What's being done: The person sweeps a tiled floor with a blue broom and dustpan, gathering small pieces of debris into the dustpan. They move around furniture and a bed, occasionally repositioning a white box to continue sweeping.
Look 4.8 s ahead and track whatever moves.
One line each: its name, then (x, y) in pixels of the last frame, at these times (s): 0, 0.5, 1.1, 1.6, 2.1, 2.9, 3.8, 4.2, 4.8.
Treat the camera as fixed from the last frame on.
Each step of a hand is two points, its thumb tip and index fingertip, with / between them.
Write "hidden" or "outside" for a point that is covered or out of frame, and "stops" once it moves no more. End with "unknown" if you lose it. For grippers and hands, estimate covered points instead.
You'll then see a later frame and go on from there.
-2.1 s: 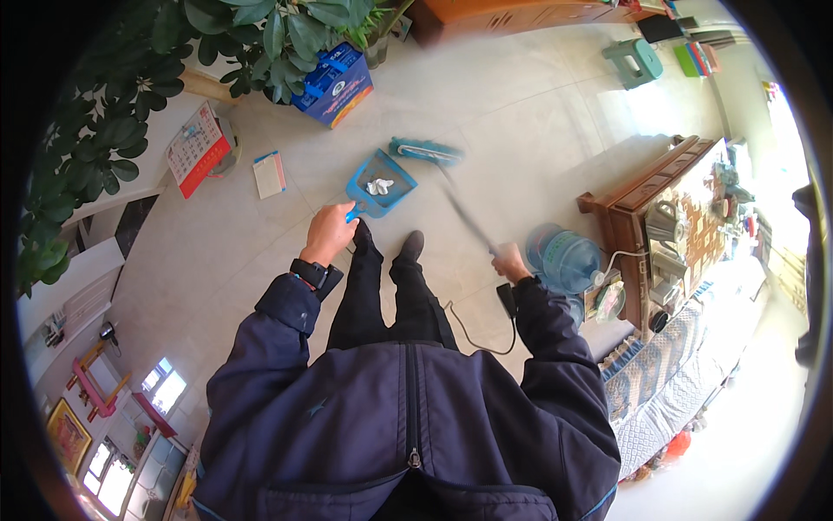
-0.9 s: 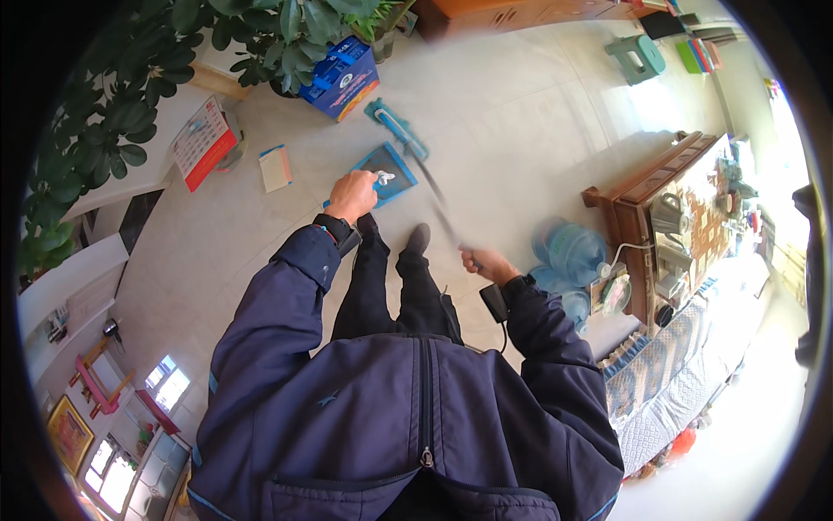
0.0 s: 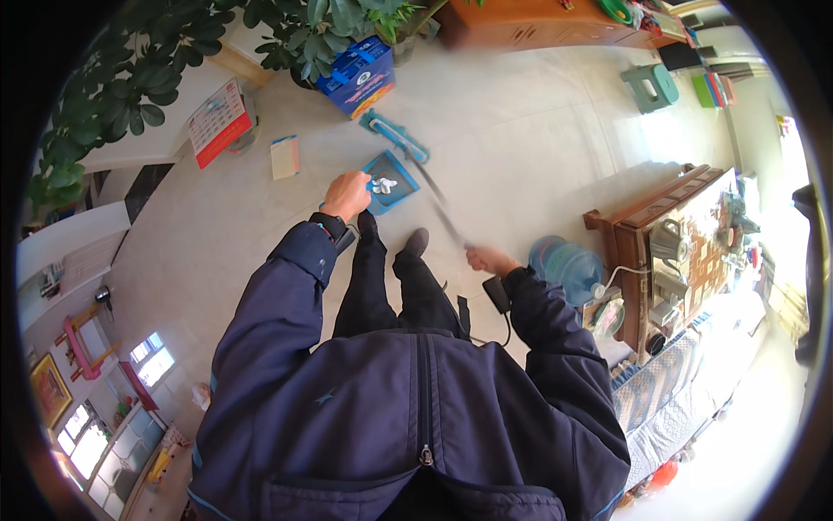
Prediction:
blue broom: (397, 137) (394, 151) (389, 130) (327, 157) (343, 164) (267, 154) (265, 119) (283, 156) (345, 157)
blue long-handled dustpan: (388, 182) (376, 188) (352, 191) (329, 195) (300, 200) (243, 222) (187, 197) (203, 205) (246, 220)
left hand: (363, 189)/(366, 184) (358, 191)/(358, 190) (331, 203)/(333, 199) (318, 208)/(320, 206) (303, 220)/(304, 217) (237, 249)/(237, 238) (186, 236)/(186, 227) (188, 238)/(190, 227) (206, 252)/(207, 238)
right hand: (465, 233)/(466, 247) (434, 233)/(436, 244) (433, 211)/(435, 227) (414, 256)/(416, 270) (386, 242)/(387, 254) (332, 203)/(337, 214) (330, 174)/(330, 174) (309, 247)/(310, 250) (358, 234)/(357, 250)

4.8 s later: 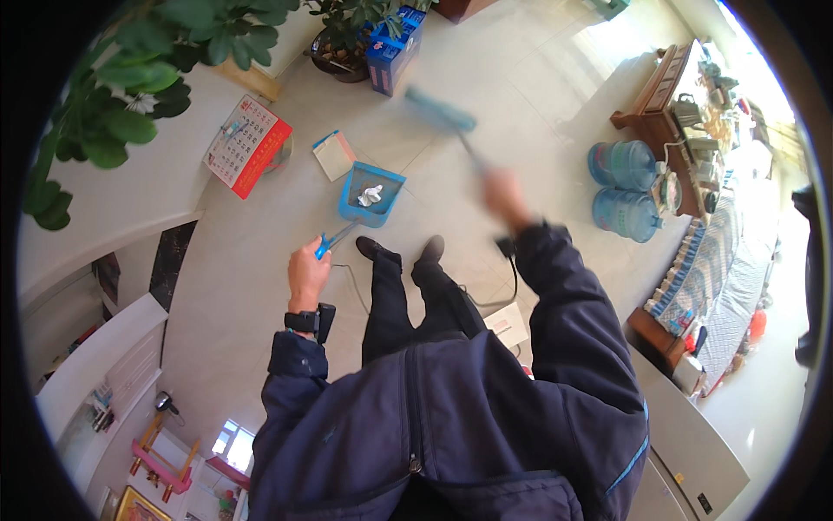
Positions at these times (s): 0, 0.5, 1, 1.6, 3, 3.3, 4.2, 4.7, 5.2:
blue broom: (440, 111) (444, 121) (487, 225) (601, 327) (705, 291) (715, 272) (734, 199) (737, 153) (702, 131)
blue long-handled dustpan: (371, 194) (399, 201) (433, 243) (584, 304) (704, 286) (714, 267) (731, 200) (731, 173) (723, 156)
left hand: (327, 252)/(321, 237) (351, 264)/(346, 248) (382, 263)/(385, 249) (569, 287)/(569, 278) (704, 279)/(702, 273) (714, 262)/(713, 258) (730, 199)/(728, 196) (730, 174)/(728, 170) (727, 169)/(724, 164)
right hand: (480, 179)/(487, 193) (470, 224)/(473, 229) (504, 300)/(500, 308) (577, 352)/(578, 355) (695, 321)/(696, 323) (709, 302)/(710, 304) (734, 225)/(733, 225) (735, 192)/(735, 193) (702, 160)/(702, 159)

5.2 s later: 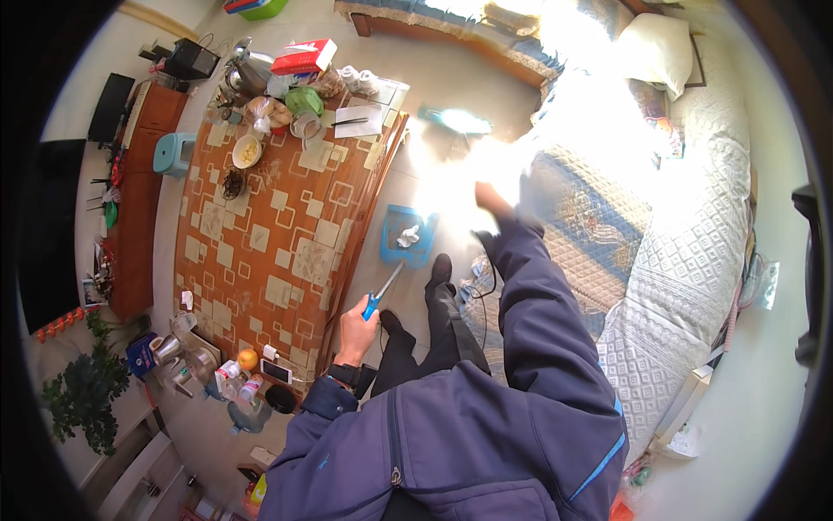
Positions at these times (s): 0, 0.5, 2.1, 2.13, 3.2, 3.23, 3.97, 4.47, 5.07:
blue broom: (454, 121) (417, 189) (426, 264) (422, 265) (393, 214) (393, 220) (406, 307) (443, 260) (382, 366)
blue long-handled dustpan: (406, 236) (389, 261) (390, 316) (389, 316) (372, 340) (371, 343) (366, 382) (381, 379) (367, 408)
left hand: (375, 311)/(368, 293) (361, 323)/(354, 306) (351, 358)/(348, 342) (351, 359)/(348, 343) (353, 399)/(345, 385) (352, 401)/(345, 387) (346, 420)/(340, 406) (358, 429)/(351, 416) (350, 443)/(344, 431)
right hand: (472, 204)/(471, 200) (462, 288)/(467, 294) (448, 338)/(446, 348) (450, 338)/(448, 349) (442, 307)/(443, 306) (445, 314)/(447, 314) (448, 386)/(448, 397) (456, 343)/(454, 343) (428, 409)/(428, 421)

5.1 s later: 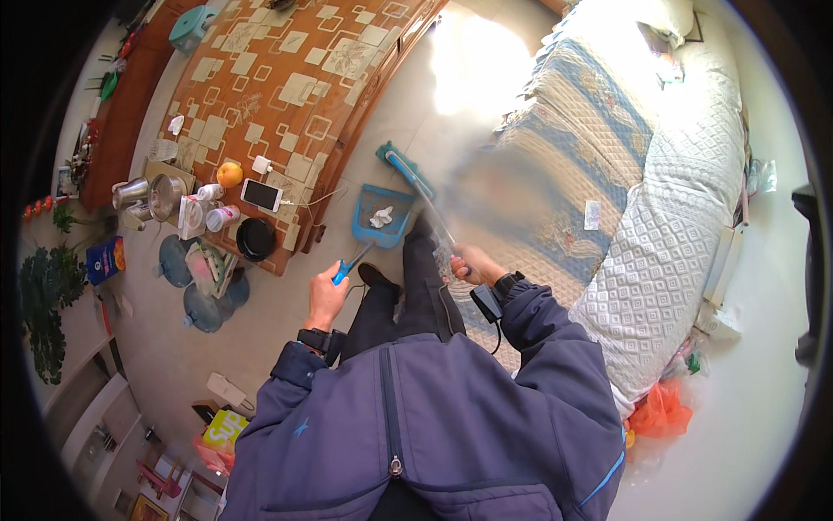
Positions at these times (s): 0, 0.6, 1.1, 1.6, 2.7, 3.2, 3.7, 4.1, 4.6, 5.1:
blue broom: (406, 171) (401, 80) (376, 139) (364, 233) (392, 242) (336, 264) (346, 275) (349, 289) (339, 292) (316, 345)
blue long-handled dustpan: (381, 216) (374, 179) (362, 217) (337, 284) (317, 303) (288, 334) (292, 349) (297, 358) (282, 369) (263, 385)
left hand: (345, 277)/(338, 259) (347, 271)/(337, 258) (334, 293)/(327, 277) (306, 339)/(301, 323) (276, 342)/(276, 325) (258, 364)/(259, 349) (256, 380)/(254, 365) (254, 388)/(252, 374) (243, 395)/(241, 382) (233, 401)/(233, 390)
right hand: (454, 243)/(455, 256) (430, 179)/(439, 186) (462, 228)/(475, 236) (433, 306)/(435, 320) (384, 329)/(376, 345) (359, 358)/(360, 370) (373, 351)/(378, 356) (373, 366)/(378, 377) (352, 374)/(358, 381) (332, 412)/(329, 422)

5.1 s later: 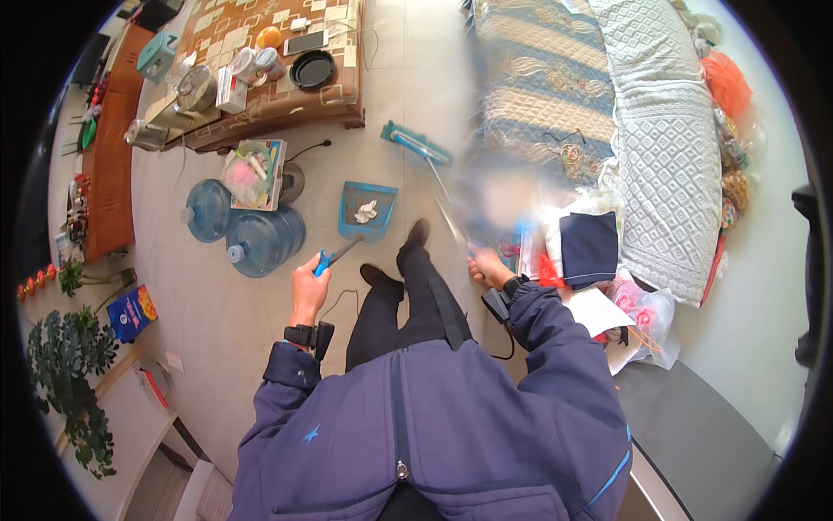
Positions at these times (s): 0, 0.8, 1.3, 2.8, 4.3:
blue broom: (416, 143) (457, 103) (433, 187) (309, 167) (424, 235)
blue long-handled dustpan: (367, 210) (403, 178) (357, 226) (301, 262) (331, 333)
left hand: (325, 268)/(321, 251) (337, 250)/(334, 235) (301, 274)/(304, 259) (292, 324)/(284, 309) (287, 378)/(286, 364)
right hand: (469, 243)/(472, 260) (444, 209)/(441, 225) (412, 291)/(405, 307) (362, 235)/(376, 252) (427, 310)/(420, 323)

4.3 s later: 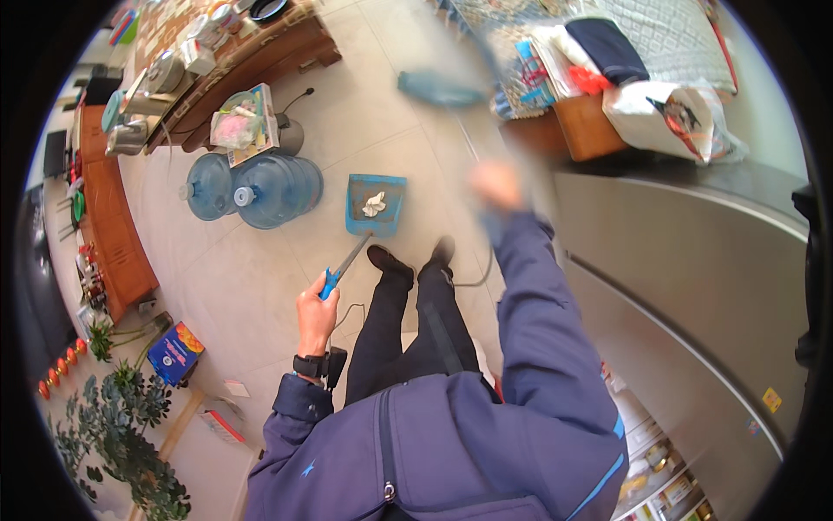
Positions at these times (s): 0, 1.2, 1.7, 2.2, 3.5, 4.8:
blue broom: (442, 90) (470, 87) (446, 77) (512, 192) hidden (563, 212)
blue long-handled dustpan: (375, 204) (450, 162) (418, 114) (457, 175) (538, 172) (510, 215)
left hand: (333, 290)/(328, 272) (375, 233)/(374, 215) (352, 188)/(352, 169) (377, 183)/(382, 163) (476, 163)/(475, 150) (432, 177)/(441, 163)
right hand: (482, 173)/(481, 190) (525, 213)/(522, 232) (487, 186)/(489, 209) (526, 297)/(529, 305) (599, 181)/(603, 186) (522, 285)/(523, 293)

